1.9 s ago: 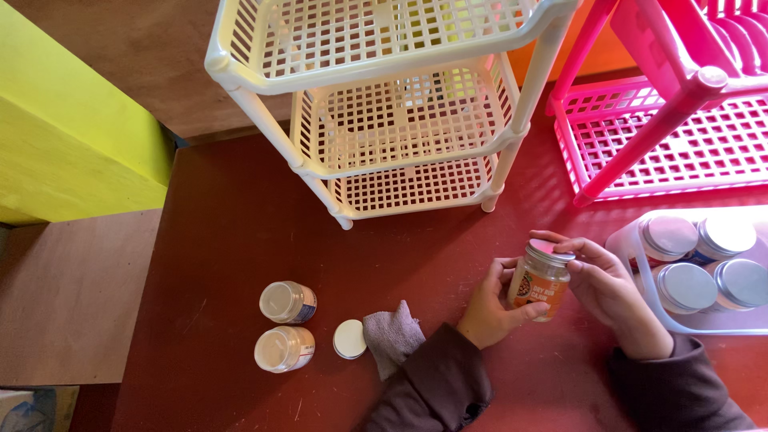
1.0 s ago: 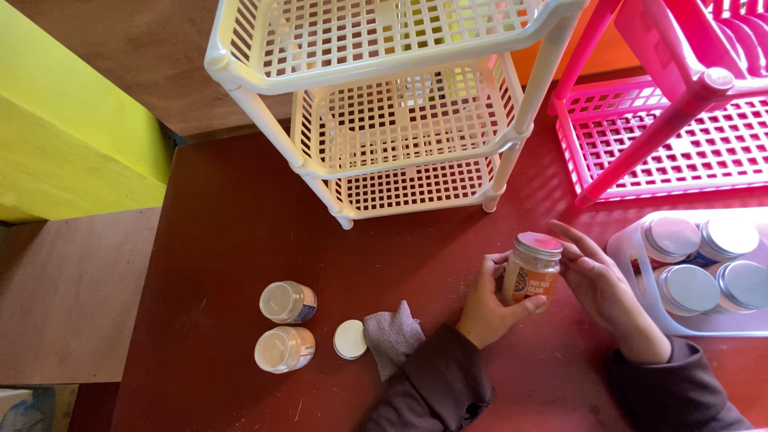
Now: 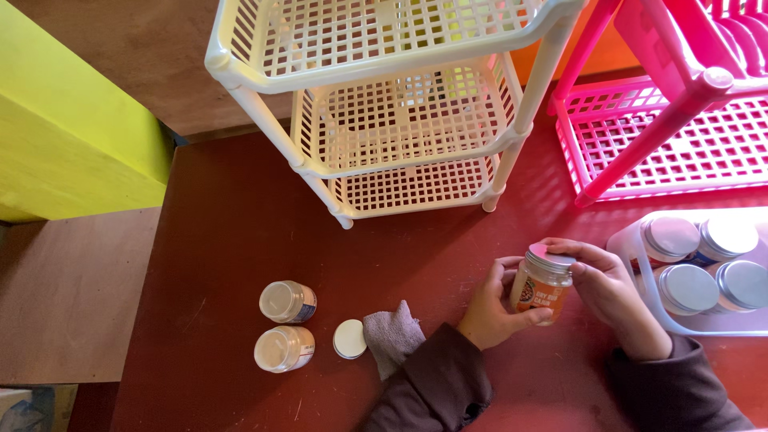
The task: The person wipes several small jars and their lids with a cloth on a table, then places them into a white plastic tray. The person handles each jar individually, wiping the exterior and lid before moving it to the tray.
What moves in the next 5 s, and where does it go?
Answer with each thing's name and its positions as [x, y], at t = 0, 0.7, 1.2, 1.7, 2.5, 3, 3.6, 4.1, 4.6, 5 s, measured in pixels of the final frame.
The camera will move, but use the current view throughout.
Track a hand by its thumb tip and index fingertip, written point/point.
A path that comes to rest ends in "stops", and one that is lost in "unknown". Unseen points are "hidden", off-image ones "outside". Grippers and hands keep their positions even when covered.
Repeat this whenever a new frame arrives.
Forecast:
right hand: [575, 264]/[551, 247] [563, 262]/[543, 247] [554, 267]/[547, 247] [560, 256]/[548, 236] [551, 270]/[546, 248] [557, 265]/[552, 239] [559, 262]/[538, 246] [561, 258]/[543, 247] [555, 259]/[537, 245] [557, 263]/[542, 247]

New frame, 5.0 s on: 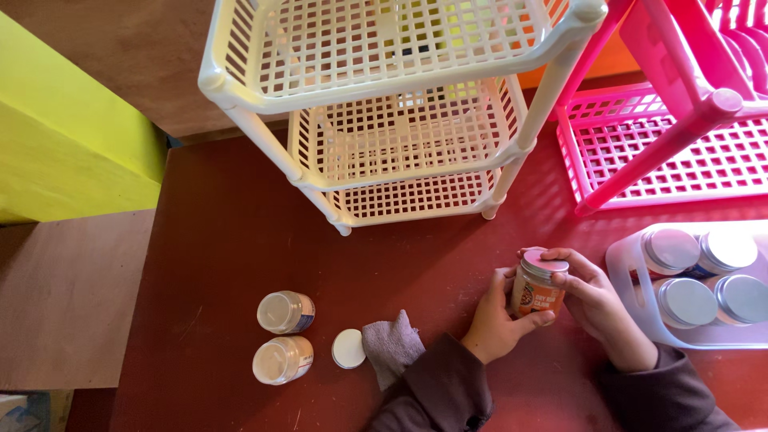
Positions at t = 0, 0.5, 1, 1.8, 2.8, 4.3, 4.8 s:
orange-label jar with silver lid: [539, 284] [539, 287] [539, 290] [605, 306] outside hidden hidden
left hand: [551, 316]/[526, 274] [555, 316]/[526, 273] [553, 317]/[525, 276] [605, 326]/[569, 267] outside [556, 351]/[532, 307] [377, 366]/[354, 357]
right hand: [559, 275]/[545, 257] [557, 277]/[544, 261] [558, 275]/[544, 260] [591, 301]/[590, 253] outside [735, 278]/outside [491, 374]/[472, 338]

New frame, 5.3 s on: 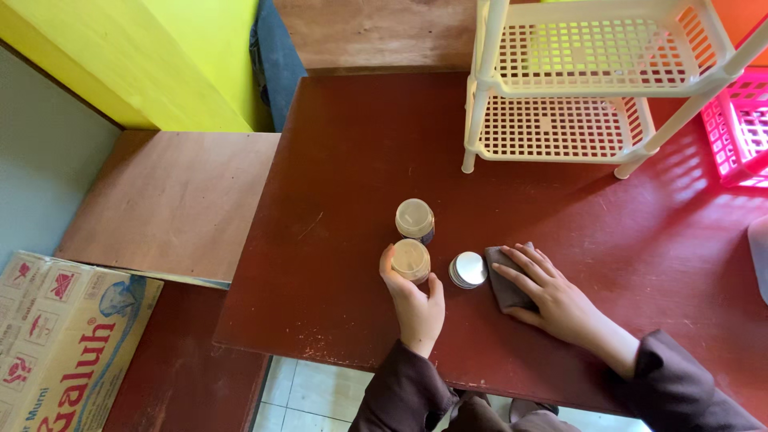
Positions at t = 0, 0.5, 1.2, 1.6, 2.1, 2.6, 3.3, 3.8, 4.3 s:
clear jar with red and white label: [410, 263] [432, 264] [624, 228] [622, 236] [622, 240] [630, 249] [615, 238] stops
gray-purple cloth: [510, 278] [543, 259] [658, 250] [657, 245] [652, 250] [657, 251] [639, 247] [632, 252] [641, 249]
left hand: [431, 274]/[392, 247] [456, 275]/[415, 250] [636, 241]/[621, 208] [636, 251]/[602, 213] [631, 258]/[604, 221] [636, 264]/[608, 223] [627, 257]/[600, 221] [615, 255]/[594, 221] [616, 249]/[597, 218]
right hand: [505, 311]/[495, 263] [556, 254]/[536, 234] [679, 257]/[659, 226] [662, 257]/[670, 222] [659, 258]/[668, 222] [685, 244]/[663, 215] [639, 259]/[646, 228] [624, 275]/[644, 245] [633, 271]/[643, 240]

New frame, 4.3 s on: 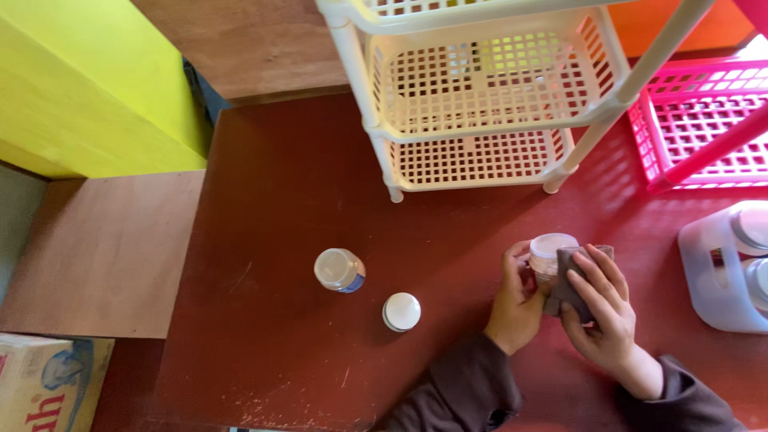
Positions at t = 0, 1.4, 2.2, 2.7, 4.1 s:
gray-purple cloth: [574, 282] [563, 269] [571, 278] [577, 276] [567, 271]
left hand: [553, 278]/[535, 242] [537, 272]/[517, 240] [552, 282]/[533, 246] [561, 289]/[543, 251] [546, 275]/[536, 248]
right hand: [571, 301]/[574, 272] [575, 265]/[567, 239] [579, 288]/[581, 251] [588, 273]/[581, 240] [571, 284]/[578, 246]

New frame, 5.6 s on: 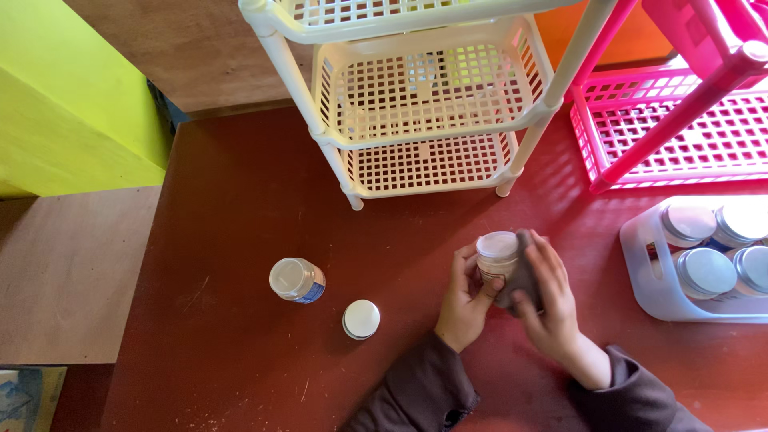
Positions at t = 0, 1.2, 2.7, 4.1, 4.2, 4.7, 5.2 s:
clear jar with red and white label: [498, 262] [521, 278] [488, 260] [497, 263] [501, 265] stops
gray-purple cloth: [522, 275] [544, 271] [518, 272] [510, 290] [522, 286] stops
left hand: [502, 280]/[486, 245] [522, 296]/[501, 254] [474, 268]/[470, 245] [498, 274]/[487, 245] [505, 278]/[493, 248] [505, 281]/[493, 250] [509, 284]/[494, 249]
right hand: [520, 291]/[534, 249] [554, 261]/[545, 227] [518, 281]/[524, 241] [514, 293]/[513, 255] [524, 289]/[525, 245] [525, 286]/[528, 243] [524, 293]/[520, 259]

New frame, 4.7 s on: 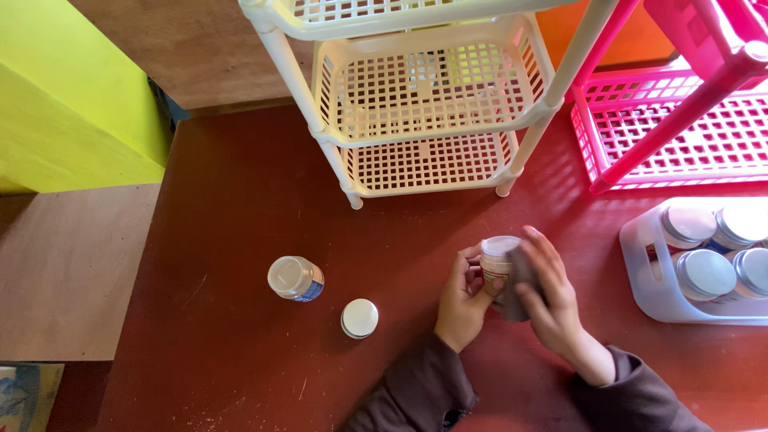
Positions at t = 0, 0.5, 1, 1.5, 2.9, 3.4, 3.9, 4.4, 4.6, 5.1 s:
clear jar with red and white label: [499, 266] [501, 267] [501, 267] [500, 268] [515, 280] [515, 280] [511, 278] stops
gray-purple cloth: [518, 284] [515, 285] [516, 284] [515, 278] [542, 277] [540, 277] [535, 277] stops
left hand: [501, 280]/[490, 249] [505, 283]/[491, 248] [506, 282]/[491, 246] [505, 284]/[491, 247] [515, 298]/[504, 256] [515, 296]/[503, 255] [513, 293]/[499, 253] [514, 292]/[499, 252] [511, 293]/[499, 255] [507, 290]/[493, 253]
right hand: [522, 285]/[524, 242] [520, 292]/[516, 258] [517, 288]/[517, 255] [514, 287]/[512, 260] [555, 264]/[539, 231] [555, 265]/[537, 233] [543, 270]/[539, 231] [541, 277]/[535, 241] [547, 266]/[537, 231] [540, 267]/[535, 230]

